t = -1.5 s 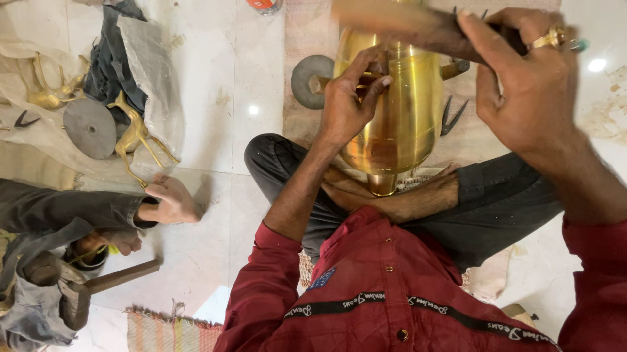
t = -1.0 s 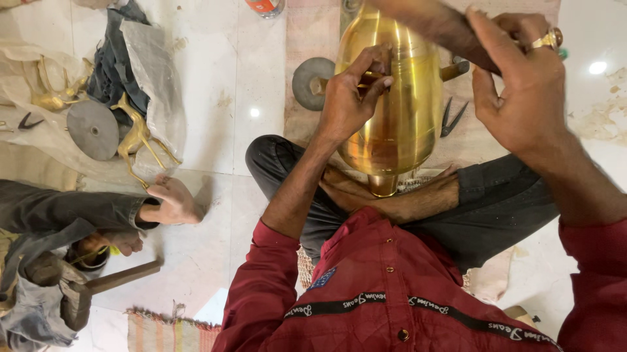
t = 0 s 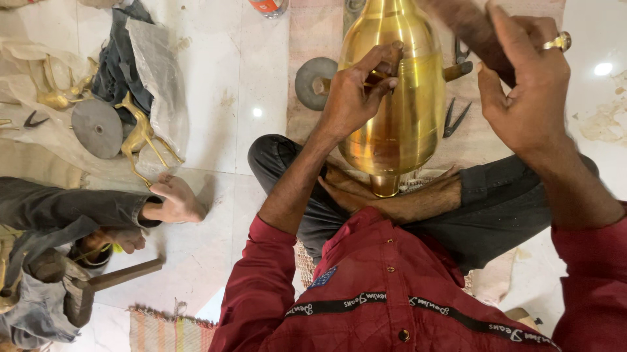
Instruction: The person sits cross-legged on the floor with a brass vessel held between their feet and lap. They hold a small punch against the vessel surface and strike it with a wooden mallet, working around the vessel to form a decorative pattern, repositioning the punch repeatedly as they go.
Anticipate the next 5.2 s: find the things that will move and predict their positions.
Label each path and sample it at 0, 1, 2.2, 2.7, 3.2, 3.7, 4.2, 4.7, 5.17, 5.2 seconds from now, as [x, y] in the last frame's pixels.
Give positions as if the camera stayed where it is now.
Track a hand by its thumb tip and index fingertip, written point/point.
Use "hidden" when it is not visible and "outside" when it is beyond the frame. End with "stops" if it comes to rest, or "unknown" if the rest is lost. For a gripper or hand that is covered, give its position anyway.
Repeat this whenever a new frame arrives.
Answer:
flat wooden mallet: [477, 31] outside outside outside outside outside [410, 19] outside outside outside
small metal punch: [391, 66] outside outside outside outside [394, 19] [375, 49] [390, 9] stops
left hand: [391, 84]/[390, 48] outside outside [436, 8]/outside [424, 1]/outside [390, 36]/outside [368, 62]/[374, 27] [380, 28]/outside [387, 24]/outside [387, 25]/outside
right hand: [485, 69]/[491, 12] outside outside outside outside [490, 8]/outside [449, 45]/[439, 8] [466, 0]/outside [472, 1]/outside [475, 5]/outside

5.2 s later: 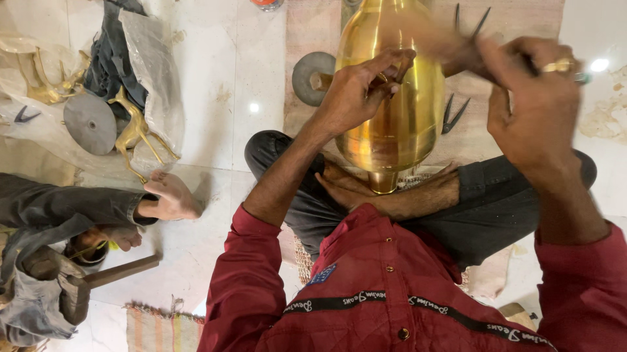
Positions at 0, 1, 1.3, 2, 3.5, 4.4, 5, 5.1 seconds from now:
flat wooden mallet: [458, 51] [391, 91] [374, 102] [374, 100] [409, 135] [407, 113] [395, 112] [403, 106]
small metal punch: [402, 71] [358, 102] [342, 112] [345, 109] [365, 109] [358, 116] [363, 116] [364, 115]
left hand: [394, 89]/[400, 51] [342, 110]/[363, 83] [323, 120]/[345, 96] [332, 118]/[346, 103] [361, 124]/[365, 91] [351, 130]/[361, 100] [355, 129]/[365, 107] [351, 128]/[369, 100]
right hand: [498, 85]/[484, 46] [432, 123]/[417, 98] [414, 136]/[401, 107] [416, 137]/[399, 110] [418, 173]/[431, 143] [430, 159]/[438, 130] [431, 160]/[422, 128] [433, 153]/[435, 121]

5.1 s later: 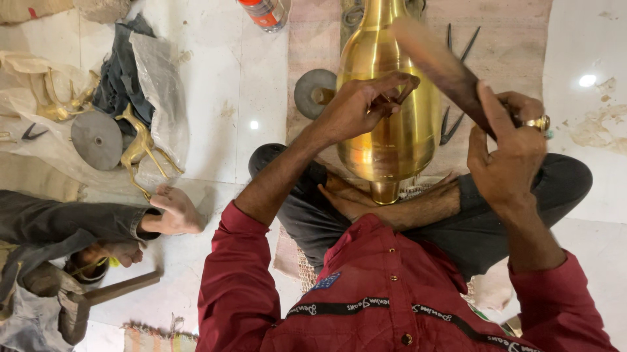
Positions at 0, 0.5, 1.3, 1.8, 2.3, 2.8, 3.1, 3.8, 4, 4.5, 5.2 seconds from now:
flat wooden mallet: [449, 76] [459, 88] [501, 91] [524, 100] [491, 108] [489, 110] [498, 106] [501, 109] [468, 107] [475, 105] [474, 98]
small metal punch: [405, 92] [414, 97] [424, 102] [432, 103] [431, 101] [431, 106] [430, 103] [431, 103] [427, 105] [433, 100] [436, 100]
left hand: [390, 107]/[411, 76] [395, 109]/[423, 81] [408, 113]/[435, 82] [422, 117]/[445, 90] [421, 112]/[443, 83] [422, 123]/[446, 92] [415, 116]/[440, 86] [421, 116]/[443, 88] [413, 117]/[438, 90] [411, 108]/[443, 85] [417, 106]/[451, 86]
right hand: [479, 122]/[486, 85] [480, 137]/[495, 104] [491, 145]/[524, 107] [504, 148]/[539, 119] [504, 147]/[528, 121] [487, 152]/[520, 120] [488, 152]/[523, 124] [488, 153]/[525, 129] [484, 157]/[497, 127] [484, 153]/[508, 122] [490, 147]/[511, 119]

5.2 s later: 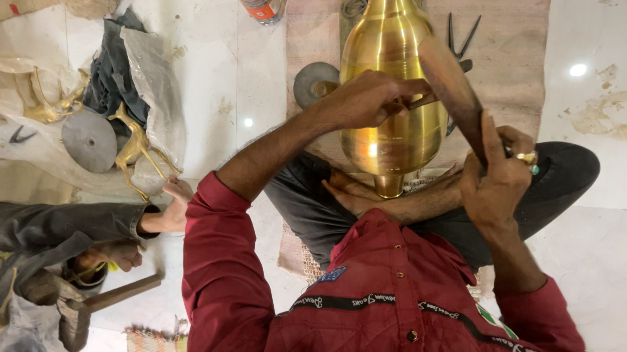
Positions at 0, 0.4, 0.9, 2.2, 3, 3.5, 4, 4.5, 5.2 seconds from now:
flat wooden mallet: [458, 100] [505, 111] [493, 118] [493, 126] [474, 137] [488, 136] [473, 133] [456, 128] [495, 144]
small metal punch: [419, 102] [424, 106] [425, 109] [424, 115] [424, 119] [424, 116] [425, 116] [422, 120] [427, 116]
left hand: [401, 108]/[434, 88] [398, 108]/[435, 91] [407, 116]/[437, 99] [412, 119]/[439, 101] [407, 121]/[435, 112] [408, 120]/[436, 109] [409, 119]/[436, 108] [413, 124]/[437, 113] [415, 120]/[441, 109]
right hand: [474, 150]/[494, 123] [475, 158]/[506, 126] [474, 159]/[509, 137] [510, 148]/[518, 146] [462, 170]/[486, 144] [475, 161]/[502, 137] [464, 164]/[488, 137] [461, 166]/[477, 138] [469, 166]/[503, 150]

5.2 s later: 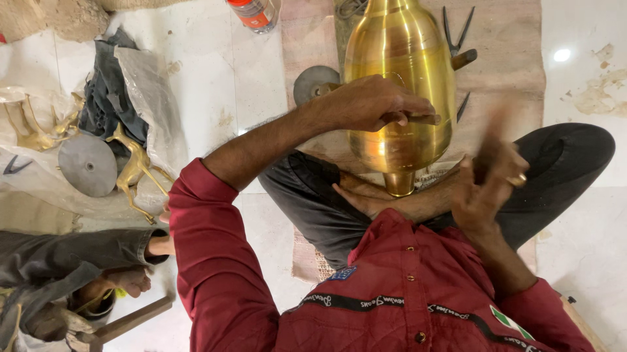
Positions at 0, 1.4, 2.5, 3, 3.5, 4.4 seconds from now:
flat wooden mallet: [493, 142] [513, 154] [481, 101] [496, 75] [480, 89] [498, 157]
small metal punch: [422, 119] [426, 119] [424, 61] [435, 44] [427, 74] [414, 104]
left hand: [410, 125]/[436, 111] [413, 120]/[438, 110] [422, 71]/[424, 61] [418, 51]/[455, 40] [408, 82]/[443, 75] [385, 89]/[423, 92]
right hand: [469, 166]/[502, 147] [481, 170]/[530, 157] [480, 146]/[510, 116] [471, 120]/[531, 85] [479, 147]/[509, 114] [486, 150]/[499, 143]

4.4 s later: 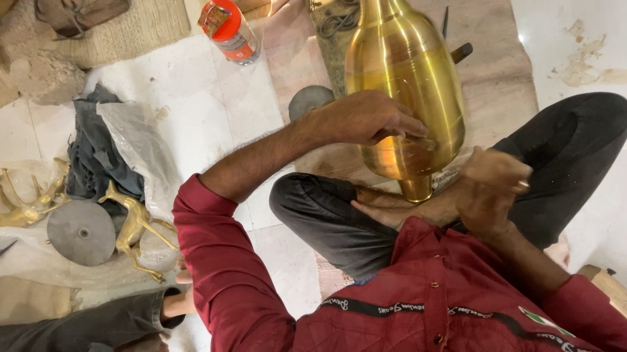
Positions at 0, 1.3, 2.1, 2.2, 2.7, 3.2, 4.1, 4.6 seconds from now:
flat wooden mallet: [493, 170] [529, 64] [534, 44] [539, 39] [557, 46] [513, 80] [544, 82] [539, 79]
small metal punch: [419, 141] hidden hidden outside [356, 48] outside outside outside
right hand: [481, 164]/[492, 161] [489, 118]/[518, 85] [498, 123]/[520, 92] [502, 118]/[525, 87] [528, 105]/[540, 78] [523, 121]/[543, 78] [552, 125]/[571, 83] [554, 125]/[571, 77]

